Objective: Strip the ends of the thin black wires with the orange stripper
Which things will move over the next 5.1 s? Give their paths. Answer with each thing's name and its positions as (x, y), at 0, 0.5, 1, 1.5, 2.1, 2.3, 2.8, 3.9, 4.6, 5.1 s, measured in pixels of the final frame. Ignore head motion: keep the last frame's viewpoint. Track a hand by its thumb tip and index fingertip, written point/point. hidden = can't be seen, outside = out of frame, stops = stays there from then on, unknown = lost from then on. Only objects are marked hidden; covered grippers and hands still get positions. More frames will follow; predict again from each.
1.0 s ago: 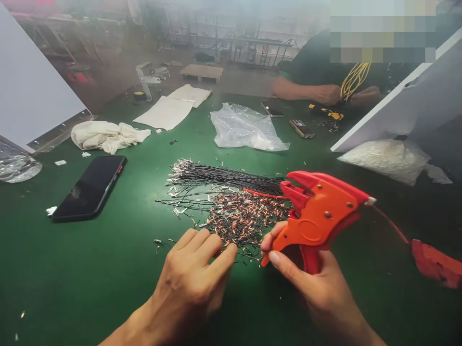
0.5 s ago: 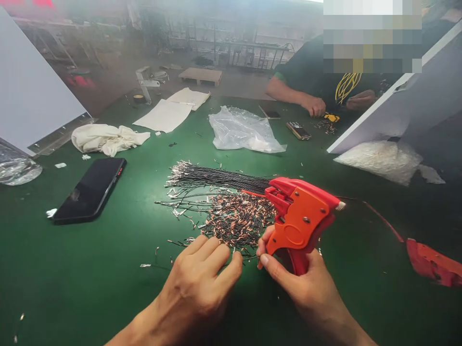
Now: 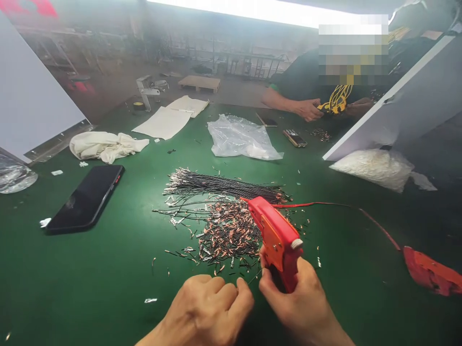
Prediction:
orange wire stripper: (278, 245) (247, 244) (258, 232) (256, 234) (261, 232) (262, 231) (262, 235) (261, 238) (287, 229) (275, 228)
thin black wire with metal terminal: (166, 301) (167, 312) (170, 313) (169, 311) (170, 313) (168, 313) (170, 316) (206, 264) (213, 256) (219, 256)
left hand: (238, 296)/(246, 291) (231, 293)/(244, 287) (228, 290)/(237, 293) (238, 294)/(244, 291) (236, 303)/(244, 302) (238, 305)/(243, 310) (233, 306)/(238, 318) (214, 268)/(227, 261) (209, 256)/(218, 255) (210, 260)/(219, 262)
right hand: (266, 270)/(261, 264) (257, 263)/(248, 249) (271, 244)/(262, 232) (263, 244)/(259, 233) (265, 249)/(261, 234) (267, 250)/(262, 233) (266, 250)/(262, 235) (270, 249)/(265, 234) (275, 255)/(262, 249) (270, 256)/(257, 249)

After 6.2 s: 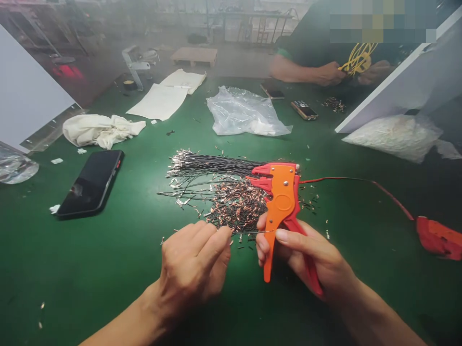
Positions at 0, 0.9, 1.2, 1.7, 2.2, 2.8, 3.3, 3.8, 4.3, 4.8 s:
orange wire stripper: (282, 205) (280, 227) (269, 226) (267, 228) (265, 234) (272, 235) (275, 236) (270, 243) (270, 237) (269, 224)
thin black wire with metal terminal: (231, 233) (205, 211) (217, 217) (230, 231) (236, 231) (239, 232) (239, 235) (237, 236) (239, 237) (233, 230)
left hand: (224, 236)/(233, 238) (198, 219)/(204, 214) (210, 226)/(218, 222) (223, 237)/(233, 237) (225, 242)/(238, 239) (227, 243)/(241, 238) (230, 243)/(242, 241) (229, 248)/(242, 243) (235, 249)/(243, 257) (227, 237)/(236, 240)
right hand: (277, 230)/(263, 226) (277, 270)/(261, 260) (282, 271)/(262, 271) (283, 265)/(262, 271) (289, 321)/(245, 277) (289, 290)/(260, 283) (282, 283)/(267, 287) (275, 285)/(261, 292) (273, 264)/(270, 281) (272, 249)/(257, 261)

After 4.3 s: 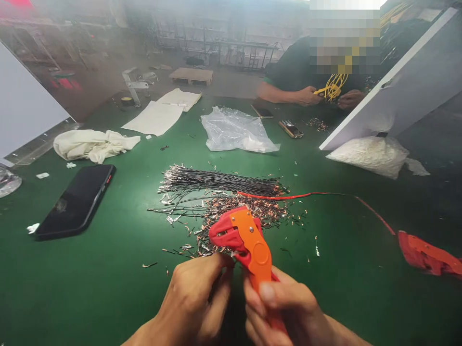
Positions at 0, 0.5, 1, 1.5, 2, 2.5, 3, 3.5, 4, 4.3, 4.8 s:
orange wire stripper: (258, 257) (258, 243) (272, 249) (262, 265) (260, 271) (260, 278) (264, 276) (264, 265) (257, 266) (257, 267) (260, 264)
thin black wire with metal terminal: (228, 258) (222, 249) (197, 222) (203, 240) (202, 245) (201, 254) (202, 256) (205, 242) stops
left hand: (223, 270)/(232, 280) (216, 258)/(225, 260) (186, 232)/(197, 228) (193, 246)/(203, 247) (191, 247)/(202, 254) (191, 256)/(204, 266) (191, 257)/(205, 268) (202, 244)/(208, 256) (199, 245)/(203, 257) (199, 244)/(205, 255) (199, 245)/(205, 252)
right hand: (260, 286)/(258, 306) (260, 270)/(246, 283) (273, 292)/(252, 287) (260, 324)/(249, 320) (257, 338)/(248, 326) outside/(249, 325) (262, 338)/(246, 301) (257, 311)/(262, 316) (258, 325)/(256, 330) (257, 326)/(255, 327) (254, 322)/(252, 328)

